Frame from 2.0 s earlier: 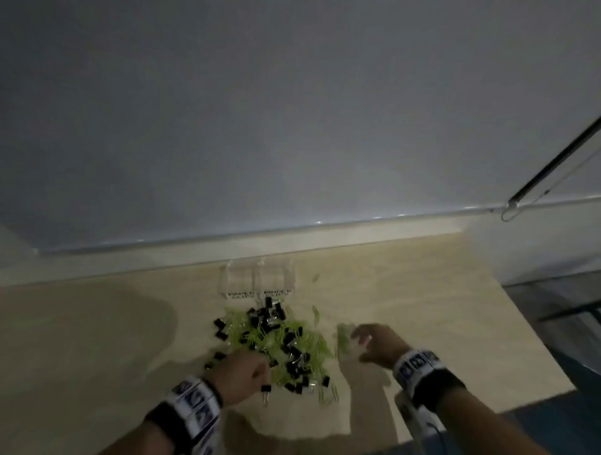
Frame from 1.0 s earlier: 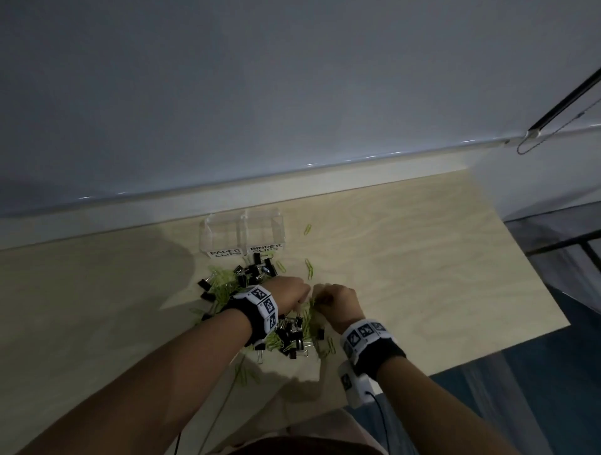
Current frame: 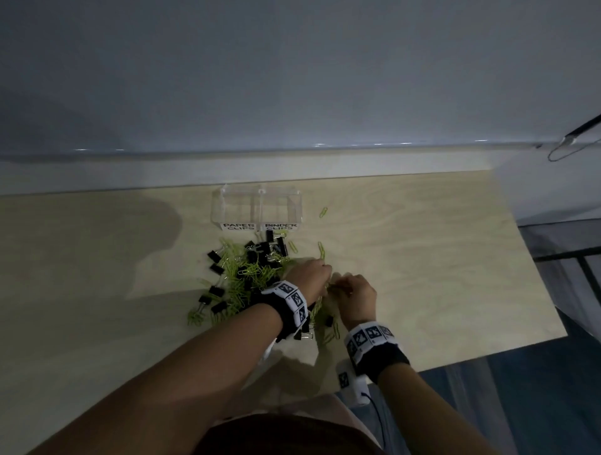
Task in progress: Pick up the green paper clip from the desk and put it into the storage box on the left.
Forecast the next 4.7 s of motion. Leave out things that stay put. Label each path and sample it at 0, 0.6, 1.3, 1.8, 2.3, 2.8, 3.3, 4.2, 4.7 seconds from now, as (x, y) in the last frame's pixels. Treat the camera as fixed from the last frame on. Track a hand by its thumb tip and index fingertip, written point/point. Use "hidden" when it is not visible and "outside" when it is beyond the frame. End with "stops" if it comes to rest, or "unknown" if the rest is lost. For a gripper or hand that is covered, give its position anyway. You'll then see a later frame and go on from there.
bunch of green paper clips: (322, 259) (310, 251) (268, 229) (238, 214) (238, 214) (238, 214) (238, 214) hidden hidden
bunch of green paper clips: hidden hidden hidden hidden hidden (324, 284) (291, 230) (240, 212) (240, 212)
left hand: (322, 287)/(322, 278) (284, 241)/(284, 241) (268, 212)/(270, 220) (305, 282)/(312, 273) (301, 302)/(309, 289) (304, 287)/(303, 281) (260, 250)/(259, 244) (243, 245)/(241, 242) (262, 221)/(264, 218)
right hand: (337, 289)/(335, 288) (311, 258)/(311, 254) (322, 201)/(312, 200) (322, 285)/(309, 266) (318, 302)/(314, 298) (330, 296)/(330, 291) (288, 242)/(291, 234) (293, 249)/(291, 249) (339, 237)/(334, 232)

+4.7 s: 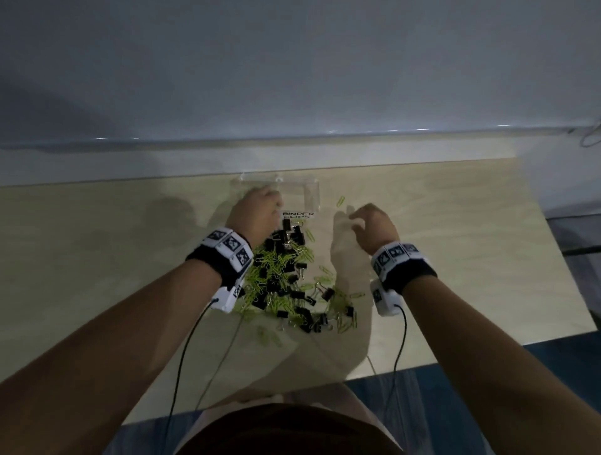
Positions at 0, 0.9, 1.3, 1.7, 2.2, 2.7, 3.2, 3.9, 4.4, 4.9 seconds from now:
bunch of green paper clips: hidden hidden hidden (331, 275) (297, 202) (258, 201) (258, 201) hidden hidden hidden
left hand: (280, 208)/(282, 205) (316, 295)/(333, 263) (316, 282)/(321, 274) (316, 288)/(309, 278) (274, 211)/(266, 214) (290, 244)/(291, 247) (298, 267)/(306, 271) (323, 288)/(324, 278) (315, 269)/(317, 270) (255, 187)/(255, 185)
right hand: (357, 225)/(351, 221) (357, 302)/(350, 280) (336, 280)/(329, 278) (340, 277)/(337, 279) (297, 209)/(296, 207) (323, 230)/(312, 235) (327, 277)/(318, 271) (339, 286)/(333, 286) (342, 270)/(337, 270) (271, 187)/(268, 183)

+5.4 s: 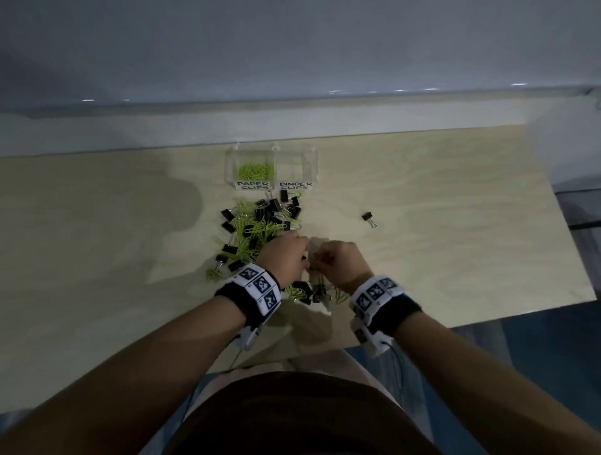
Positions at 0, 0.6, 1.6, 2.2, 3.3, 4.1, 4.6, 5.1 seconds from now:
black binder clip: hidden (330, 216) (336, 252) (355, 216) stops
black binder clip: hidden (378, 245) (377, 233) stops
black binder clip: hidden hidden (384, 256) (401, 248) stops
black binder clip: hidden hidden hidden (306, 302) (370, 253) stops
black binder clip: hidden hidden hidden (301, 288) (298, 269) (350, 229) stops
left hand: (308, 258)/(306, 250) (337, 223)/(340, 218) (342, 260)/(340, 253) (301, 303)/(307, 286) (288, 271)/(305, 272) (308, 254)/(312, 253) (285, 281)/(289, 276) (290, 281)/(289, 268)
right hand: (314, 263)/(316, 267) (372, 251)/(369, 244) (379, 263)/(385, 261) (318, 311)/(319, 290) (313, 309)/(307, 305) (311, 301)/(310, 299) (378, 259)/(378, 258) (310, 271)/(309, 270)

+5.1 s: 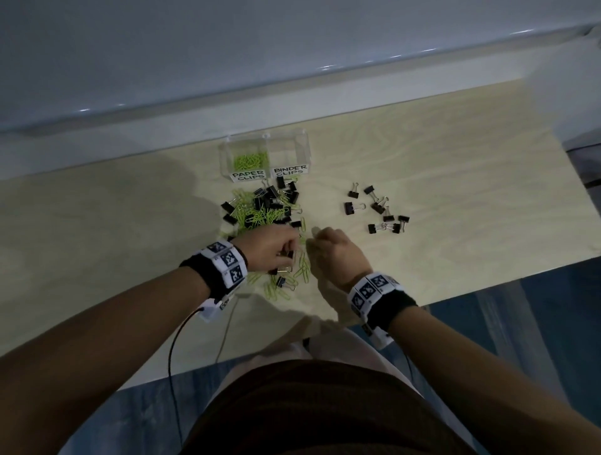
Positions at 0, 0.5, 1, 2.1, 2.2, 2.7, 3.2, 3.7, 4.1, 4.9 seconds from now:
black binder clip: (289, 254) (339, 206) stops
black binder clip: hidden hidden hidden hidden hidden hidden hidden (321, 186) (348, 187) (343, 182)
left hand: (295, 263)/(292, 251) (332, 205)/(337, 185) (290, 224)/(291, 215) (286, 229)/(288, 214) (287, 231)/(285, 217) (278, 230)/(279, 223) (262, 219)/(260, 214) (322, 178)/(312, 172) (352, 191)/(342, 183) (311, 202)/(319, 194)
right hand: (313, 252)/(313, 251) (331, 248)/(329, 253) (296, 227)/(296, 218) (292, 229)/(299, 226) (298, 225)/(299, 223) (317, 209)/(311, 203) (300, 215)/(293, 212) (321, 222)/(318, 217) (355, 198)/(362, 193) (354, 233)/(346, 231)

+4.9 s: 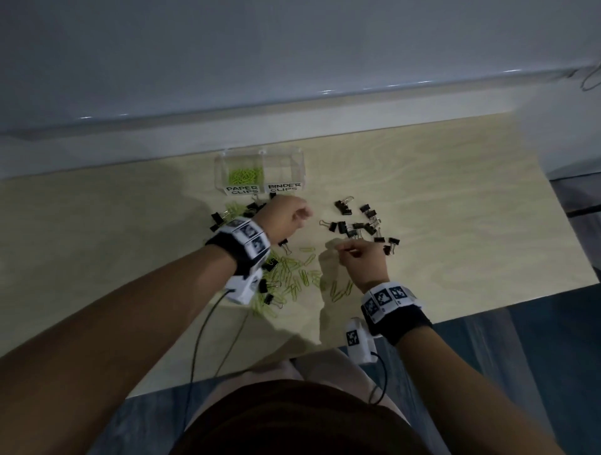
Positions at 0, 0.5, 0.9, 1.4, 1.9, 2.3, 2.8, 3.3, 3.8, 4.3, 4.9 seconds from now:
bunch of green paper clips: hidden hidden hidden hidden (302, 244) (240, 159) (241, 176) hidden hidden hidden hidden
bunch of green paper clips: hidden hidden hidden hidden (277, 240) (232, 160) (236, 177) hidden hidden hidden hidden
left hand: (303, 221)/(311, 212) (280, 239)/(285, 227) (289, 298)/(292, 263) (296, 274)/(299, 264) (275, 247)/(277, 241) (228, 159)/(232, 156) (285, 264)/(295, 249) (292, 276)/(291, 270) (281, 269)/(286, 259) (261, 218)/(262, 217) (253, 234)/(258, 230)
right hand: (344, 254)/(336, 251) (294, 274)/(290, 272) (343, 302)/(344, 274) (307, 283)/(297, 266) (305, 254)/(305, 246) (252, 162)/(243, 157) (319, 280)/(320, 267) (306, 281)/(298, 268) (311, 285)/(310, 271) (287, 215)/(282, 215) (269, 247)/(257, 241)

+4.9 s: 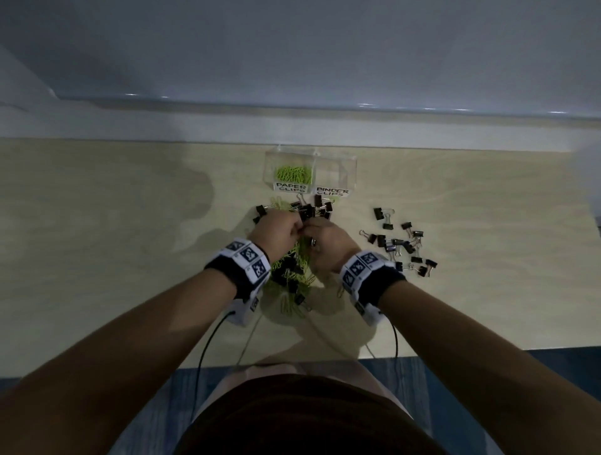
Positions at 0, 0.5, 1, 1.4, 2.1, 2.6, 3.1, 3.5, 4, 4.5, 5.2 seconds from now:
black binder clip: hidden hidden hidden hidden hidden (289, 241) (226, 231) stops
black binder clip: hidden hidden hidden hidden hidden (332, 245) (332, 245) (370, 234) (363, 245) stops
black binder clip: hidden hidden hidden hidden hidden hidden hidden hidden (277, 269) (238, 238) (237, 225)
black binder clip: hidden hidden hidden hidden hidden hidden hidden (294, 291) (296, 290) (351, 243) (375, 237)
bunch of green paper clips: hidden hidden (298, 238) (287, 172) (293, 174) hidden hidden hidden hidden hidden hidden
left hand: (296, 233)/(301, 229) (300, 249)/(297, 245) (300, 235)/(297, 231) (291, 177)/(288, 173) (313, 266)/(315, 260) (297, 242)/(295, 235) (294, 274)/(303, 258) (286, 269)/(282, 267) (279, 275)/(285, 265) (248, 245)/(248, 234) (278, 289)/(278, 275)
right hand: (309, 248)/(298, 239) (323, 253)/(318, 250) (320, 251)/(318, 246) (317, 189)/(321, 185) (331, 262)/(332, 263) (358, 247)/(354, 245) (335, 247)/(331, 243) (369, 236)/(368, 228) (294, 299)/(296, 283) (346, 248)/(352, 239) (306, 310)/(305, 308)

